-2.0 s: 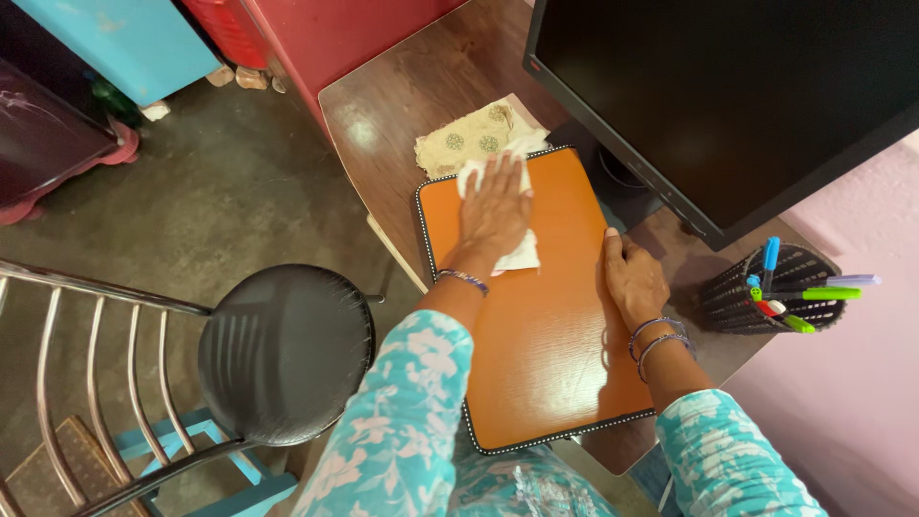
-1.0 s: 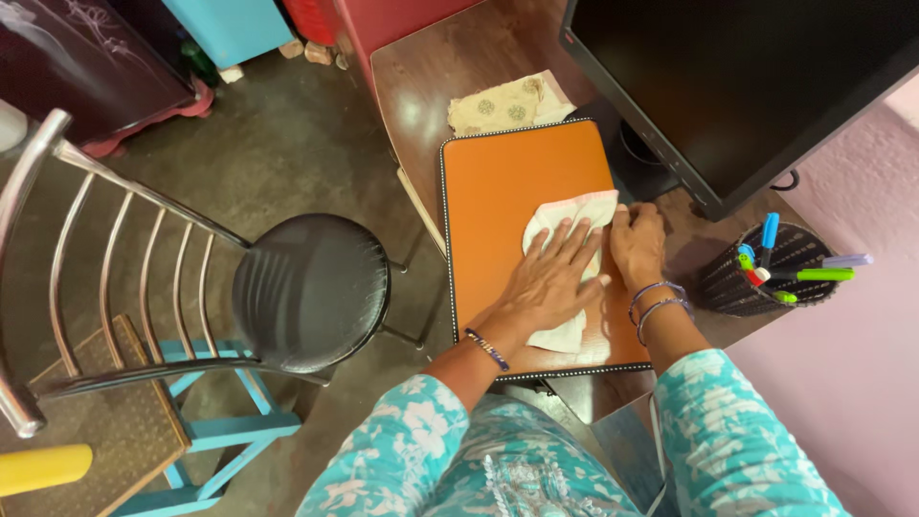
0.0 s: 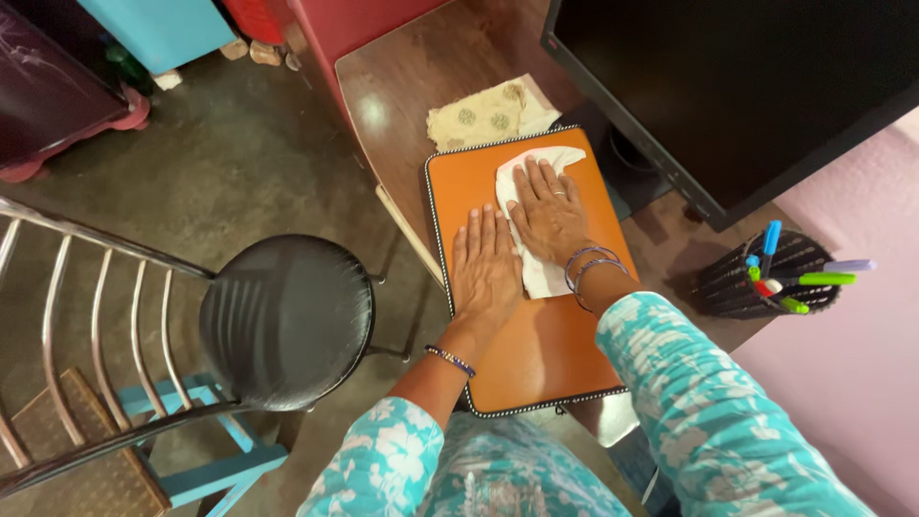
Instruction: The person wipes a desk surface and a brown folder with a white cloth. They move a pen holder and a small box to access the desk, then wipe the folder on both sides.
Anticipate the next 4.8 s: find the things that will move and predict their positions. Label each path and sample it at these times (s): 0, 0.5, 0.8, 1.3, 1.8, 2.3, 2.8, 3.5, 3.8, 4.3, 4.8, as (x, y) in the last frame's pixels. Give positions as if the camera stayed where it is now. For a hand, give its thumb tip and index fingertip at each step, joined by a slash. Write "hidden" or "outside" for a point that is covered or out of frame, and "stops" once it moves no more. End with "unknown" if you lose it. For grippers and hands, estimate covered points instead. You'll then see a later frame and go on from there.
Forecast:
white cloth: (538, 215) (568, 211) (587, 267) (581, 239) (529, 219) (549, 276) (551, 276) (576, 276) (505, 278) (589, 298) (487, 234)
left hand: (512, 250)/(498, 212) (513, 250)/(496, 211) (511, 251)/(493, 214) (513, 249)/(495, 213) (508, 250)/(491, 212) (506, 253)/(491, 215) (584, 265)/(557, 225) (595, 268)/(579, 225) (530, 268)/(500, 230) (612, 291)/(602, 242) (512, 220)/(482, 186)
right hand: (513, 205)/(519, 167) (546, 187)/(581, 156) (564, 245)/(604, 211) (553, 214)/(594, 180) (507, 214)/(512, 178) (546, 261)/(545, 220) (651, 228)/(610, 243) (650, 222)/(608, 241) (642, 224)/(611, 242) (639, 225)/(610, 239) (632, 225)/(622, 232)

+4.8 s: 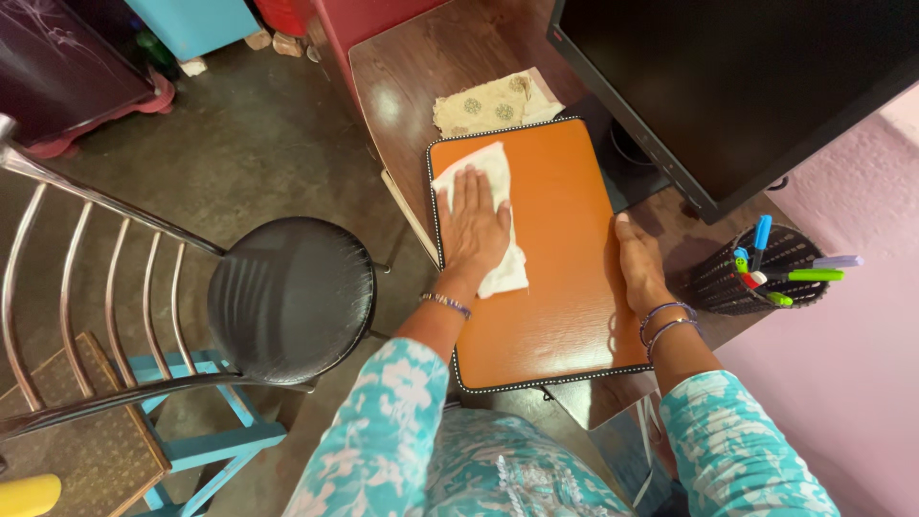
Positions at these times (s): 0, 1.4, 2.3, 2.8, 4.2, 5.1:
orange and brown zippered folder: (534, 256) (531, 249) (524, 103) (529, 189) (525, 247) (522, 243)
white cloth: (481, 217) (471, 266) (436, 189) (405, 156) (441, 218) (502, 202)
left hand: (506, 204)/(479, 170) (445, 227)/(419, 214) (331, 133)/(356, 100) (369, 162)/(382, 130) (452, 212)/(456, 209) (533, 211)/(523, 168)
right hand: (623, 215)/(615, 224) (592, 211)/(612, 219) (667, 62)/(640, 57) (627, 130)/(598, 124) (579, 214)/(595, 177) (582, 202)/(596, 183)

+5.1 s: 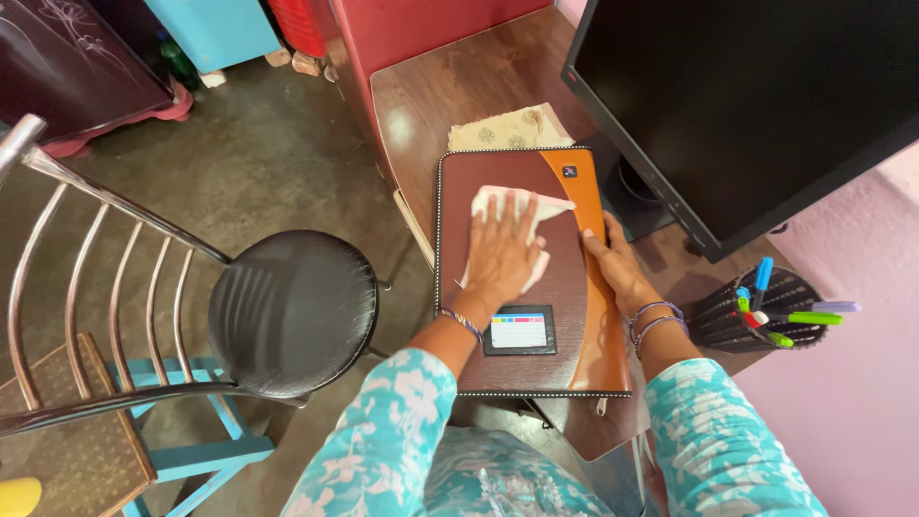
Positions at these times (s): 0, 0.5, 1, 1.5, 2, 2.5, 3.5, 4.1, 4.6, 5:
white cloth: (510, 230) (467, 202) (518, 180) (568, 202) (573, 210) (526, 179) (567, 252) (544, 328) (465, 288) (479, 315)
left hand: (540, 240)/(532, 198) (494, 208)/(477, 177) (551, 177)/(527, 150) (596, 217)/(596, 184) (597, 222)/(603, 189) (547, 183)/(539, 151) (602, 271)/(586, 224) (569, 356)/(571, 308) (487, 308)/(479, 265) (509, 336)/(500, 293)
right hand: (588, 233)/(601, 215) (588, 230)/(593, 212) (592, 224)/(593, 211) (612, 216)/(598, 211) (619, 216)/(597, 214) (621, 216)/(599, 218) (624, 214)/(593, 213) (600, 239)/(605, 226) (580, 294)/(612, 261) (584, 296)/(615, 266)

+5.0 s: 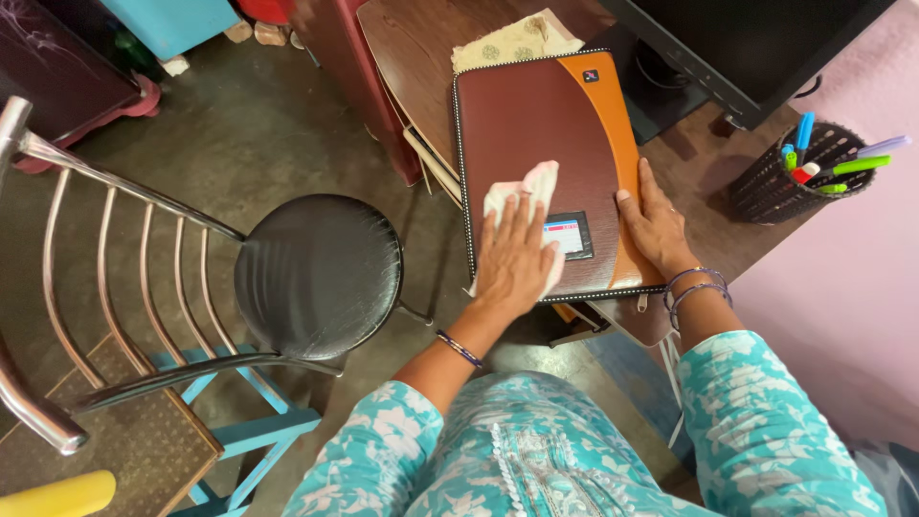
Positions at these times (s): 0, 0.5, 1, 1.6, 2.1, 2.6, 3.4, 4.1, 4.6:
white cloth: (520, 227) (576, 230) (581, 187) (517, 174) (554, 190) (548, 188) (587, 196) (521, 149) (522, 192)
left hand: (555, 242)/(537, 201) (612, 259)/(607, 208) (607, 207)/(607, 160) (554, 186)/(535, 144) (587, 234)/(587, 175) (557, 247)/(580, 182) (622, 229)/(619, 181) (550, 155)/(535, 119) (560, 206)/(536, 164)
right hand: (621, 194)/(647, 159) (632, 189)/(643, 162) (631, 188)/(640, 164) (626, 192)/(639, 165) (624, 193)/(637, 165) (623, 194)/(638, 167) (639, 189)/(638, 171) (635, 185)/(639, 165) (629, 188)/(636, 166)

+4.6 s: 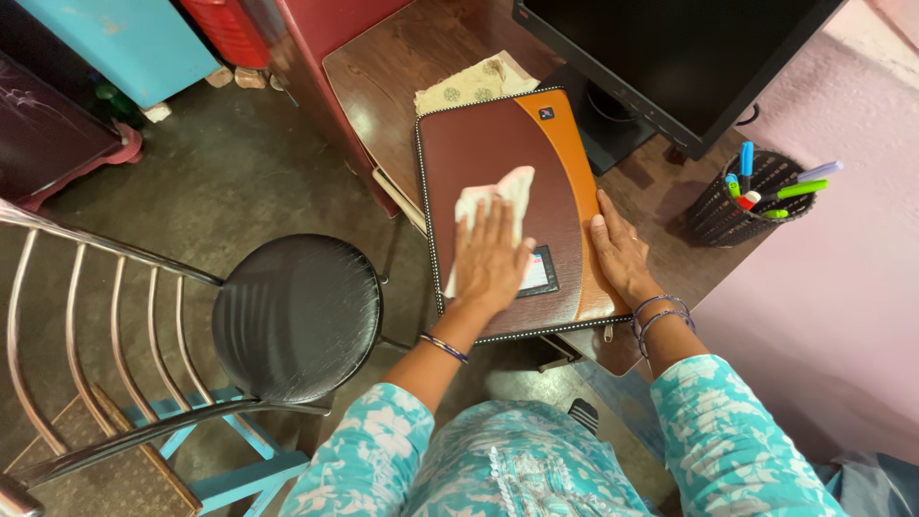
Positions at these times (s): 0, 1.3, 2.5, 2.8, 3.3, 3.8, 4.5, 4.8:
orange and brown zippered folder: (517, 215) (520, 216) (522, 221) (520, 226) (519, 215) (508, 188) (489, 162) (483, 180)
white cloth: (492, 227) (544, 185) (454, 192) (443, 185) (430, 185) (419, 177) (458, 61) (481, 78)
left hand: (529, 239)/(504, 199) (580, 197)/(575, 160) (487, 197)/(464, 161) (457, 188)/(422, 165) (433, 161)/(397, 163) (415, 146)/(391, 154) (459, 23)/(457, 17) (496, 42)/(504, 35)
right hand: (596, 218)/(603, 194) (596, 218)/(601, 194) (592, 222)/(607, 193) (588, 209)/(603, 191) (580, 165)/(601, 185) (552, 124)/(580, 149) (614, 119)/(608, 132) (676, 152)/(662, 168)

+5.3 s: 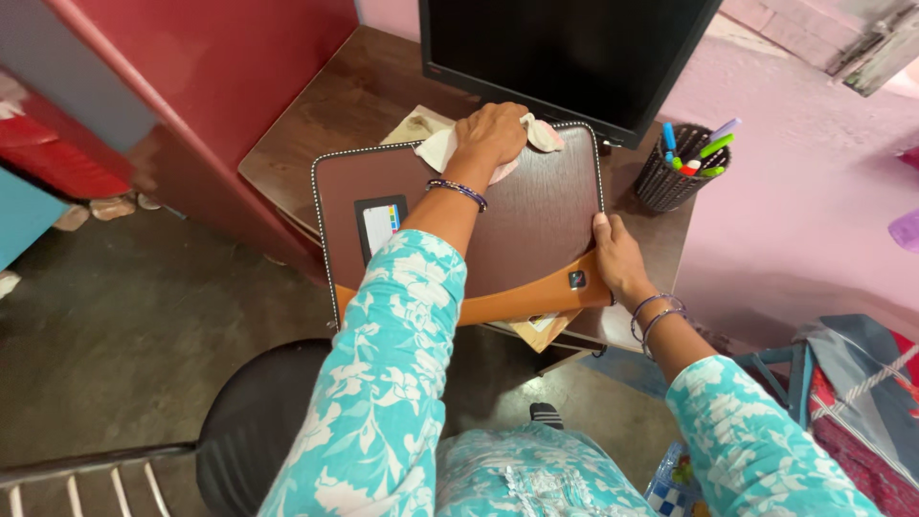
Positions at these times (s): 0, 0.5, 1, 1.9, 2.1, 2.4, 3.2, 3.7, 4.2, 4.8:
orange and brown zippered folder: (462, 230) (484, 241) (478, 254) (468, 256) (465, 260) (474, 263) (481, 258) stops
white cloth: (485, 146) (508, 163) (512, 178) (480, 216) (481, 224) (481, 224) (481, 224) (481, 224) (479, 212) (498, 224)
left hand: (516, 123)/(526, 124) (530, 149)/(542, 143) (522, 167)/(532, 158) (494, 227)/(469, 195) (449, 231)/(423, 210) (394, 264)/(360, 254) (373, 237)/(339, 233) (392, 203)/(363, 194) (508, 232)/(502, 195) (525, 239)/(519, 209)
right hand: (601, 216)/(602, 222) (605, 224)/(613, 221) (601, 232)/(608, 209) (530, 190)/(532, 175) (527, 191)/(534, 182) (527, 189)/(535, 181) (544, 185)/(551, 188) (564, 207)/(575, 212) (543, 216)/(532, 191) (541, 216)/(531, 193)

